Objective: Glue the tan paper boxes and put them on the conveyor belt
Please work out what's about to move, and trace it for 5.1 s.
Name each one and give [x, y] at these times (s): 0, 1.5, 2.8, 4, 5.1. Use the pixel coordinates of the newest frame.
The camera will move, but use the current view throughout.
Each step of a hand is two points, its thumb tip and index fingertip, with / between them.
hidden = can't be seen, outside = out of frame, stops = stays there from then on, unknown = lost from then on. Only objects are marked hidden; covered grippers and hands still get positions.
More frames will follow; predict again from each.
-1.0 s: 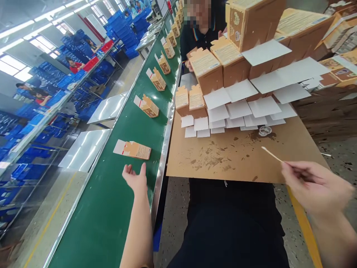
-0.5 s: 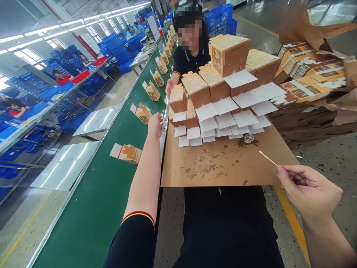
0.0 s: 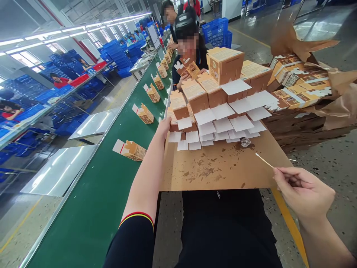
thin glue swab stick: [265, 162] [198, 178] [220, 172] [250, 140] [201, 171]
tan paper box: [173, 121] [171, 162] [135, 174] [140, 143] [140, 143]
tan paper box: hidden [163, 135] [163, 135] [151, 138] [170, 170]
left hand: [171, 116]/[172, 119] [175, 167]/[168, 162] [150, 176]/[131, 173] [155, 147]/[148, 138] [176, 180]/[172, 165]
right hand: [273, 170]/[273, 170] [204, 181]/[205, 188] [227, 178]/[227, 184] [255, 146]/[255, 149] [206, 171]/[208, 177]

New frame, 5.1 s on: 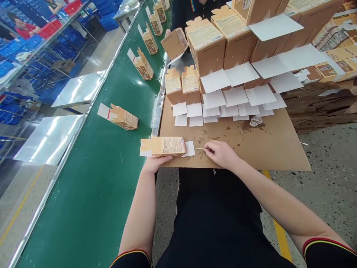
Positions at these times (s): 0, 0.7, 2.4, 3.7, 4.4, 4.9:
thin glue swab stick: [200, 149] [222, 144] [268, 125] [209, 149] [224, 150] [243, 138]
tan paper box: [166, 147] [182, 145] [130, 88] stops
tan paper box: hidden [175, 73] hidden [177, 140] [187, 143] [119, 145]
left hand: [172, 157]/[169, 141] [180, 156]/[180, 141] unknown
right hand: [205, 149]/[207, 155] [231, 147]/[228, 151] [277, 132]/[275, 135] [217, 154]/[215, 160] [232, 156]/[231, 161] [253, 144]/[251, 148]

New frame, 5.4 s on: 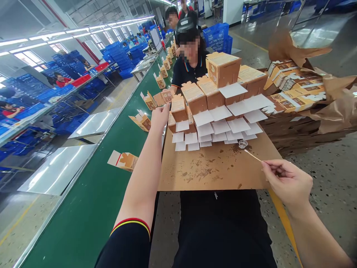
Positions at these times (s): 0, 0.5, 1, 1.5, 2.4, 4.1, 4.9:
thin glue swab stick: [253, 156] [257, 151] [248, 144] [208, 174] [218, 171] [248, 163] [200, 183]
tan paper box: [178, 108] [179, 135] [174, 178] [173, 162] [186, 166] [142, 142] [142, 142]
tan paper box: hidden [177, 108] [177, 108] [177, 108] [177, 108] [149, 113] [172, 163]
left hand: [170, 102]/[168, 111] [173, 142]/[173, 149] [173, 195]/[173, 179] [178, 168]/[171, 160] [195, 179]/[181, 170] [155, 123]/[156, 121] [184, 171]/[174, 163]
right hand: [260, 162]/[261, 165] [264, 158]/[265, 160] [253, 147]/[254, 150] [218, 177]/[216, 182] [225, 175]/[224, 181] [254, 168]/[256, 172] [206, 186]/[207, 194]

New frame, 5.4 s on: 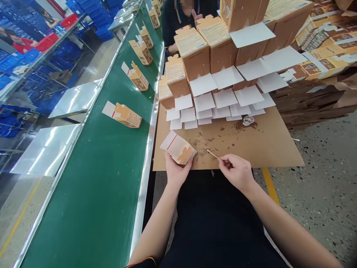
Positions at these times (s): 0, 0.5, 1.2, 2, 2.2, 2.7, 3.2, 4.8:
thin glue swab stick: [214, 155] [217, 158] [241, 145] [254, 123] [253, 122] [202, 161] [216, 151] [254, 141]
tan paper box: [181, 150] [138, 151] [139, 74] stops
tan paper box: hidden hidden [157, 77] [140, 109] [165, 139] [174, 139] [185, 147] [132, 107]
left hand: [191, 158]/[175, 150] [159, 154]/[136, 148] [134, 127]/[131, 126] [150, 126]/[147, 112] [174, 147]/[167, 135] [186, 149]/[173, 139] [196, 157]/[180, 147] [138, 72]/[145, 85]
right hand: [220, 160]/[219, 165] [224, 163]/[224, 168] [247, 151]/[248, 155] [258, 127]/[260, 130] [258, 125]/[261, 128] [210, 164]/[209, 170] [224, 156]/[222, 161] [260, 148]/[261, 150]

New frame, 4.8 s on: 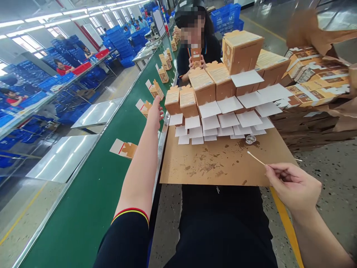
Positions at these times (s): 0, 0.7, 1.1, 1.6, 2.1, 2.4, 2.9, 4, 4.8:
thin glue swab stick: [257, 159] [256, 142] [249, 148] [203, 180] [220, 173] [222, 173] [224, 167] [260, 150] [260, 141]
tan paper box: [173, 100] [169, 138] [184, 152] [183, 151] [188, 159] [190, 162] [123, 158] [127, 142] [127, 142]
tan paper box: hidden hidden hidden [174, 98] [174, 98] [174, 98] [174, 98] [159, 96] [179, 153]
left hand: [157, 96]/[161, 105] [171, 145]/[171, 138] [189, 160]/[182, 154] [191, 160]/[182, 154] [200, 170]/[183, 159] [200, 173]/[185, 162] [140, 157]/[116, 161] [154, 99]/[155, 100] [187, 163]/[178, 154]
right hand: [263, 165]/[264, 168] [260, 145]/[262, 148] [253, 156]/[253, 158] [211, 182]/[211, 189] [228, 178]/[227, 183] [230, 179]/[229, 184] [233, 172]/[232, 179] [268, 157]/[267, 160] [266, 147]/[266, 149]

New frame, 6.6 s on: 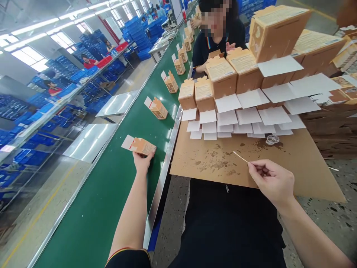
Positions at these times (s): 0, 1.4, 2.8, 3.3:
thin glue swab stick: [241, 157] [290, 149] [227, 163] [235, 165]
tan paper box: [187, 94] [150, 97] [196, 152] [183, 153]
right hand: [248, 163]/[247, 168] [298, 158]/[298, 161] [235, 169]/[234, 175] [243, 172]/[243, 177]

